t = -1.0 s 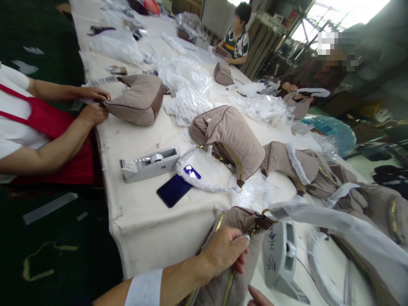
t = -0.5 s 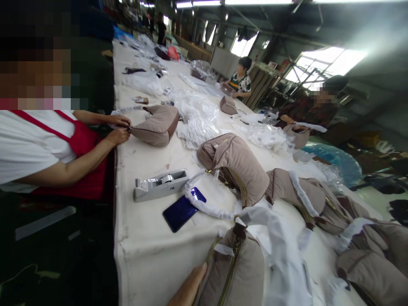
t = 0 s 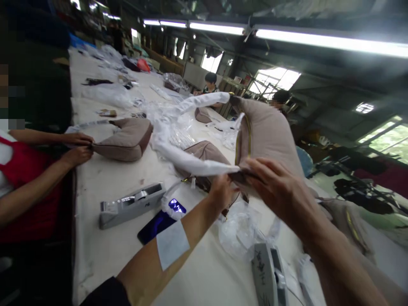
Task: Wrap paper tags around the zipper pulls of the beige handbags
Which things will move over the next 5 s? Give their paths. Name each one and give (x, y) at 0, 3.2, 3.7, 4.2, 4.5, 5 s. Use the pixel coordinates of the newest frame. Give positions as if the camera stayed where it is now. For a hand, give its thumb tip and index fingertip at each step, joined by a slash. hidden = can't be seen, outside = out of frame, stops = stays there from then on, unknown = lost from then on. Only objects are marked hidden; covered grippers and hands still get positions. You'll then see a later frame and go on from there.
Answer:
beige handbag with wrapped strap: (268, 140) (228, 152) stops
beige handbag with wrapped strap: hidden (247, 271) (223, 289) (214, 291) (218, 290) (224, 289)
white paper tag: hidden hidden hidden (249, 303) (234, 291) (231, 288)
left hand: (225, 171)/(233, 172) (266, 268)/(258, 273) (240, 261)/(240, 263) (253, 294)/(246, 296) (237, 287)/(234, 289) (232, 283)/(232, 283)

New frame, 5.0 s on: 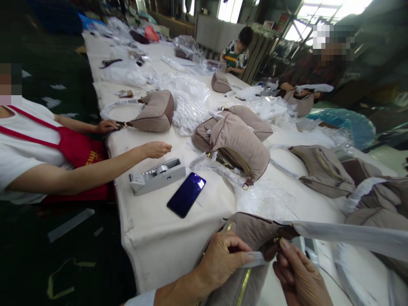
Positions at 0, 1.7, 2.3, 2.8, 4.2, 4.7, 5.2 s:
beige handbag with wrapped strap: (245, 259) (242, 262) (242, 256) (245, 253) (266, 293) (267, 288) (264, 288)
white paper tag: (254, 259) (275, 247) (268, 238) (266, 235) (281, 247) stops
left hand: (255, 256)/(255, 255) (274, 239)/(275, 243) (272, 239)/(274, 248) (266, 237)/(272, 239) (286, 251)/(272, 252) (285, 249)/(272, 251) (282, 249)/(271, 249)
right hand: (280, 241)/(284, 253) (293, 250)/(292, 240) (282, 242)/(272, 231) (287, 238)/(278, 234) unknown

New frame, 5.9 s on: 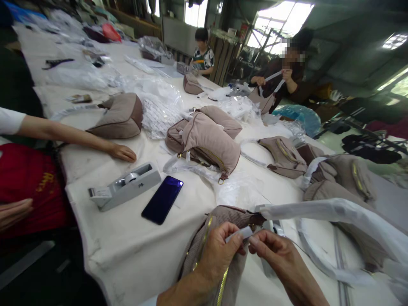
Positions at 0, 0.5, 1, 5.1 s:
beige handbag with wrapped strap: (215, 255) (216, 252) (219, 242) (201, 246)
white paper tag: (244, 233) (245, 236) (242, 241) hidden
left hand: (244, 233)/(241, 240) (244, 235)/(240, 242) (243, 242)/(243, 250) (178, 241)/(185, 243)
right hand: (248, 237)/(252, 251) (246, 239)/(245, 241) (245, 238)/(242, 242) (200, 245)/(193, 234)

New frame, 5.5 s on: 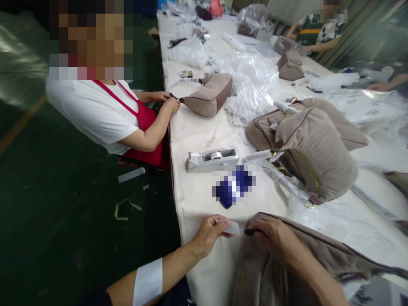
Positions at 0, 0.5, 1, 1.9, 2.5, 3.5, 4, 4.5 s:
beige handbag with wrapped strap: (280, 263) (288, 272) (285, 277) (281, 278) (282, 278) (293, 280) (293, 295) (287, 301)
white paper tag: (231, 228) (237, 230) (254, 231) (256, 222) (254, 222) (256, 234) (255, 237) (256, 241)
left hand: (229, 222)/(229, 224) (237, 227)/(235, 228) (259, 227)/(255, 230) (264, 223)/(259, 222) (258, 225)/(256, 225) (255, 227)/(258, 227) (264, 239)/(259, 240) (264, 242)/(259, 239)
right hand: (260, 233)/(252, 237) (262, 233)/(255, 238) (264, 211)/(256, 199) (263, 225)/(259, 223) (263, 227)/(261, 231) (270, 247)/(266, 242) (268, 245)/(265, 244) outside

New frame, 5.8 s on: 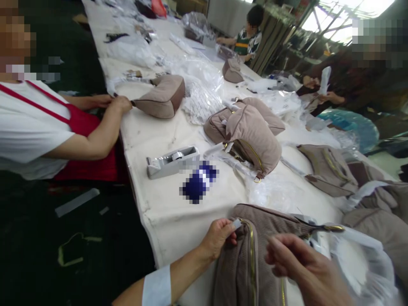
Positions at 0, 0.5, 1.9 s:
white paper tag: (236, 224) (234, 238) (224, 247)
left hand: (238, 225)/(234, 231) (235, 237)/(234, 243) (230, 238)/(228, 248)
right hand: (273, 241)/(271, 246) (234, 243)/(233, 248) (228, 249)/(228, 245)

